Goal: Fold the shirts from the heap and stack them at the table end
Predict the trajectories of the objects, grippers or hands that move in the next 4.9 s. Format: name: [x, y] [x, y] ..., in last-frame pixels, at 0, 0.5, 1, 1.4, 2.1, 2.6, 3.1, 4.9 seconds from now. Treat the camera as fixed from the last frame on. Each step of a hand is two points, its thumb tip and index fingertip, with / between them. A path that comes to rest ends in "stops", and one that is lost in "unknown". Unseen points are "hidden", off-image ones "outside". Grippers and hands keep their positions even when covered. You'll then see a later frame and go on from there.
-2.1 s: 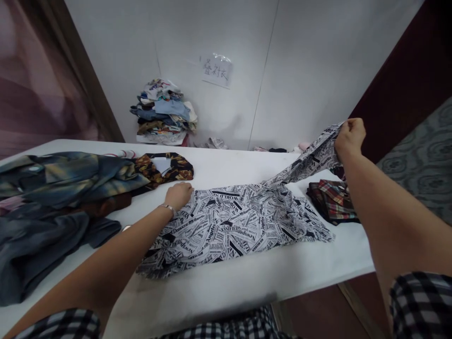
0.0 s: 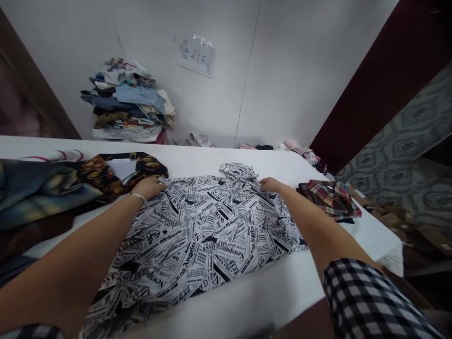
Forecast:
black and white newspaper-print shirt: [207, 233] [205, 231] [206, 225] [211, 223] [207, 222] [201, 226] [212, 228] [207, 254]
left hand: [167, 184]/[160, 187] [161, 176]/[156, 180] [169, 173]/[162, 174] [191, 229]/[191, 213] [219, 245]/[220, 222] [220, 250]/[223, 226] [214, 204]/[213, 199] unknown
right hand: [261, 186]/[259, 183] [262, 191]/[262, 186] [277, 183]/[277, 183] [279, 232]/[275, 218] [264, 174]/[260, 175] [240, 170]/[243, 167] [255, 147]/[256, 148] [225, 308]/[212, 292]

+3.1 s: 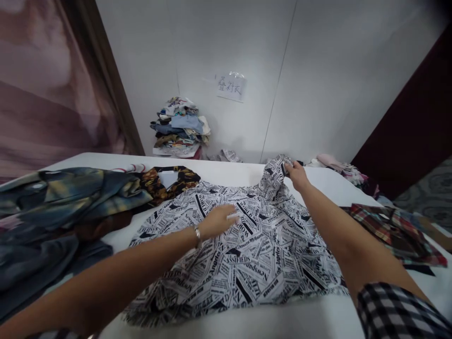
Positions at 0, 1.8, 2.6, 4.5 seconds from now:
black and white newspaper-print shirt: [235, 243] [229, 269] [236, 267] [235, 254]
right hand: [282, 163]/[283, 163] [243, 338]/[231, 313] [276, 299]/[264, 281] [304, 222]/[300, 219]

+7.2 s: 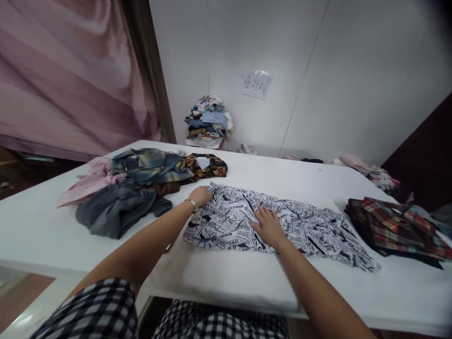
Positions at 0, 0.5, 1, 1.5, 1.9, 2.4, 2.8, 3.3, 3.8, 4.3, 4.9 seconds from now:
black and white newspaper-print shirt: [268, 224] [274, 226] [283, 227] [290, 227] [295, 226] [294, 224] [295, 226] [291, 225] [288, 227] [286, 225] [270, 226]

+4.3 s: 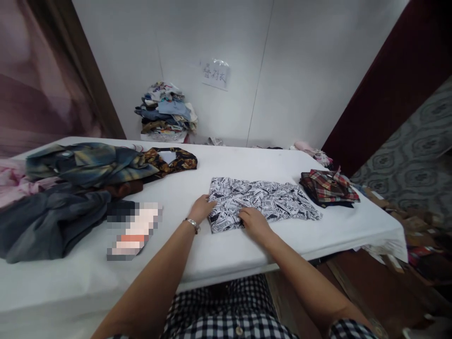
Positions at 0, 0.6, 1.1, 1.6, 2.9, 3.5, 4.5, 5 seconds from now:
black and white newspaper-print shirt: [258, 202] [244, 204] [261, 198] [262, 205] [260, 202] [248, 204] stops
left hand: [216, 201]/[211, 197] [200, 199]/[202, 194] [257, 187]/[251, 180] [232, 192]/[230, 191] [240, 211]/[239, 208] [225, 196]/[220, 185] [228, 199]/[221, 192] [230, 211]/[225, 204]
right hand: [244, 217]/[237, 217] [226, 224]/[215, 215] [244, 216]/[240, 214] [275, 211]/[274, 207] [263, 206]/[261, 195] [239, 211]/[239, 201] [259, 206]/[258, 198] [248, 239]/[241, 229]

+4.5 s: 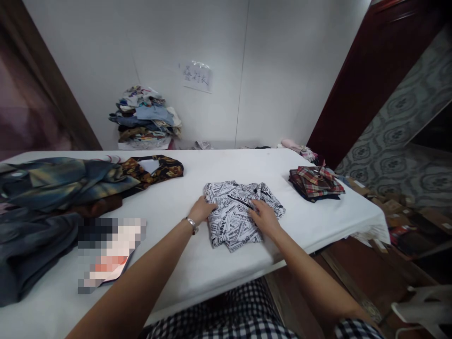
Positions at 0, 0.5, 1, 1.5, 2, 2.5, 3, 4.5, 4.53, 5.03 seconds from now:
black and white newspaper-print shirt: [240, 211] [240, 210] [241, 205] [241, 208] [242, 207] [242, 206] [240, 206] [238, 209] [239, 208] [230, 158]
left hand: [219, 205]/[211, 199] [222, 218]/[215, 212] [212, 233]/[216, 230] [217, 226]/[213, 233] [219, 232]/[216, 239] [221, 235]/[220, 236] [218, 241]/[217, 238] [240, 195]/[237, 188] [241, 194]/[236, 189] [218, 149]/[216, 148]
right hand: [251, 210]/[250, 201] [242, 246]/[235, 236] [238, 221]/[231, 222] [242, 242]/[232, 234] [233, 229]/[229, 231] [230, 227]/[229, 230] [238, 233]/[237, 233] [240, 217]/[240, 219] [240, 217]/[240, 218] [254, 172]/[252, 167]

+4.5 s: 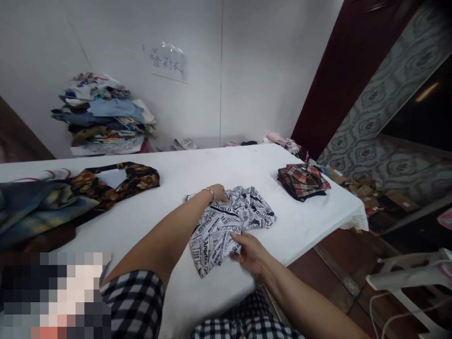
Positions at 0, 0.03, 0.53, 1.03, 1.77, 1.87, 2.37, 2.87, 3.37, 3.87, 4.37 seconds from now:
black and white newspaper-print shirt: [227, 221] [228, 221] [214, 169] [207, 239] [205, 242] [205, 243] [207, 244] [207, 240] [210, 236] [207, 239] [211, 238]
left hand: [229, 202]/[225, 194] [229, 202]/[224, 196] [197, 159]/[196, 156] [186, 282]/[182, 275] [180, 238]/[177, 236] [181, 234]/[178, 235] [181, 218]/[174, 231] [186, 238]/[184, 237] [192, 250]/[192, 239] [182, 247]/[172, 235] [191, 263]/[184, 240]
right hand: [230, 234]/[231, 234] [230, 234]/[231, 233] [243, 182]/[240, 175] [249, 254]/[236, 246] [238, 236]/[231, 229] [238, 232]/[233, 220] [230, 210]/[229, 201] [237, 244]/[236, 225] [245, 225]/[243, 213] [234, 230]/[236, 210] [257, 232]/[255, 226]

